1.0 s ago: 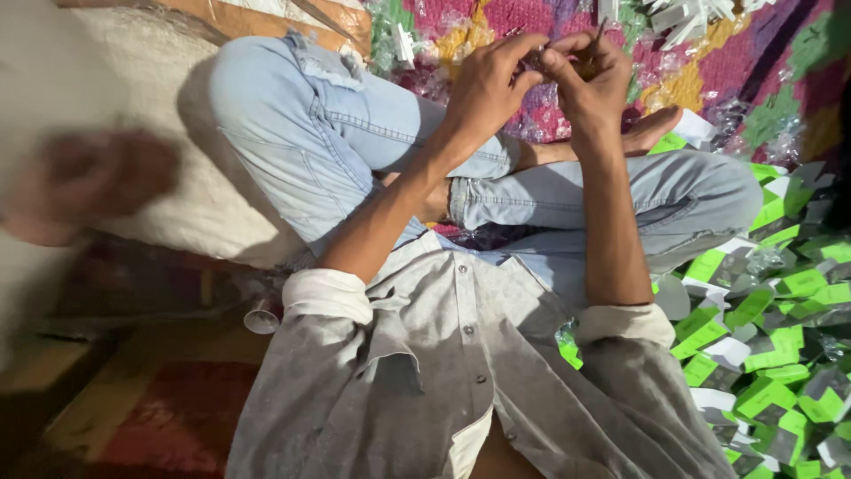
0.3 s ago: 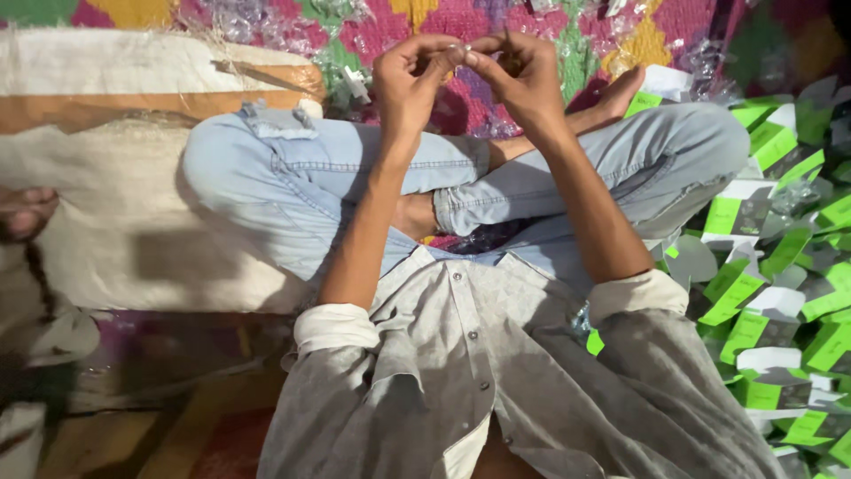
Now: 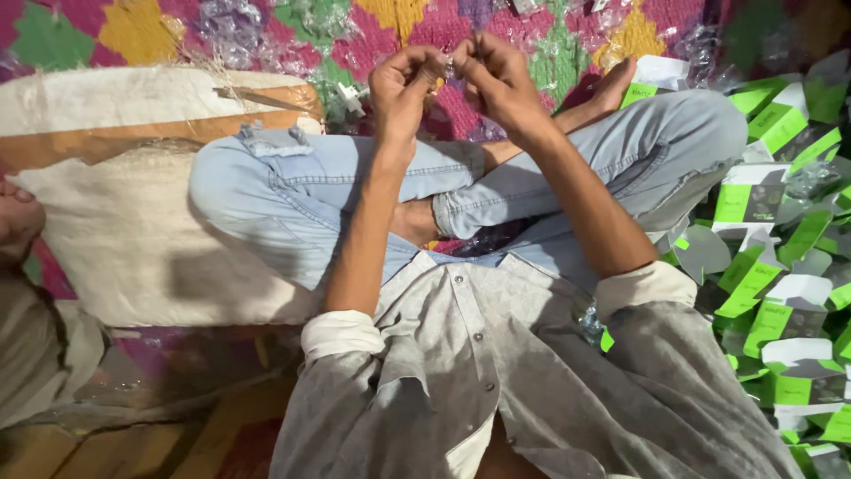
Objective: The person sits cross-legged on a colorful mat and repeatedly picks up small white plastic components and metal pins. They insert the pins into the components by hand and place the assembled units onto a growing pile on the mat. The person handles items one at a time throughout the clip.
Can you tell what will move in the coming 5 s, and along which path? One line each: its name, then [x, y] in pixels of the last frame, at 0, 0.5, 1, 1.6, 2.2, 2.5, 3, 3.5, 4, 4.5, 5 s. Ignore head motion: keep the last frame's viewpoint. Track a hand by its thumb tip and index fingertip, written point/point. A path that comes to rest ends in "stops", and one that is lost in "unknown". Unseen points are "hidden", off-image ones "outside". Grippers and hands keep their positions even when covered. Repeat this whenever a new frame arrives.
thin screwdriver: [489, 43] [485, 40] [472, 43] hidden hidden hidden hidden hidden hidden hidden [483, 53]
small metal pin piece: [448, 61] [448, 67] [448, 67] [447, 63] [442, 60] [445, 59] [437, 53] [426, 52] [415, 51] [404, 50] [435, 60]
left hand: [442, 60]/[442, 56] [448, 57]/[445, 61] [441, 62]/[444, 64] [432, 53]/[429, 52] [425, 58]/[429, 48] [442, 60]/[437, 57] [432, 59]/[433, 61] [423, 59]/[426, 61] [382, 50]/[384, 53] [393, 49]/[396, 41] [425, 61]/[426, 57]
right hand: [460, 57]/[458, 66] [454, 63]/[460, 61] [461, 51]/[458, 71] [450, 73]/[450, 49] [449, 74]/[455, 61] [450, 68]/[456, 54] [451, 61]/[454, 77] [448, 66]/[450, 74] [438, 105]/[431, 103] [435, 100]/[459, 84] [443, 69]/[443, 44]

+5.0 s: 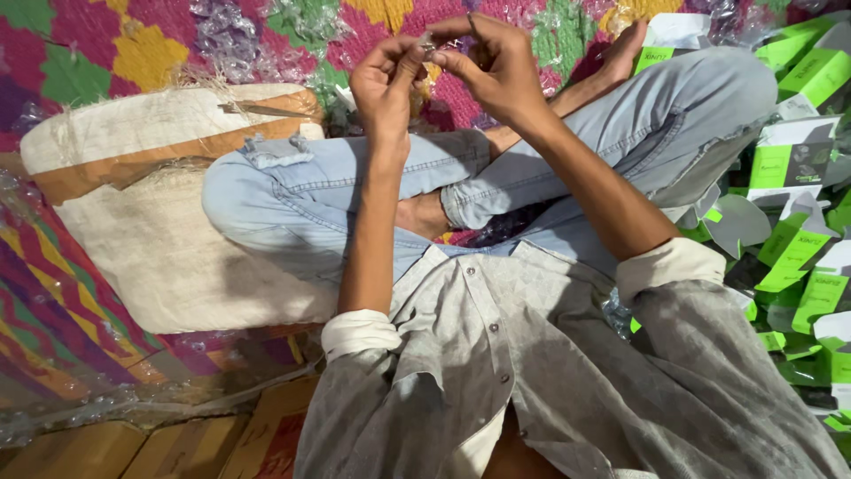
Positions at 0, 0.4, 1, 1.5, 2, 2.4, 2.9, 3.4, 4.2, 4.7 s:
small metal pin piece: [427, 47] [432, 54] [434, 59] [405, 47] hidden hidden hidden hidden hidden hidden
left hand: [418, 49]/[419, 44] [427, 52]/[425, 52] [428, 59]/[434, 59] [393, 47]/[397, 43] [378, 41]/[379, 46] [403, 80]/[398, 75] [420, 59]/[403, 57] [410, 20]/[382, 2] [414, 18]/[409, 10] [416, 32]/[413, 22]
right hand: [435, 55]/[432, 30] [439, 57]/[438, 44] [438, 57]/[439, 61] [459, 36]/[459, 39] [489, 6]/[481, 1] [464, 5]/outside outside outside [455, 30]/[447, 12] [440, 56]/[431, 23]

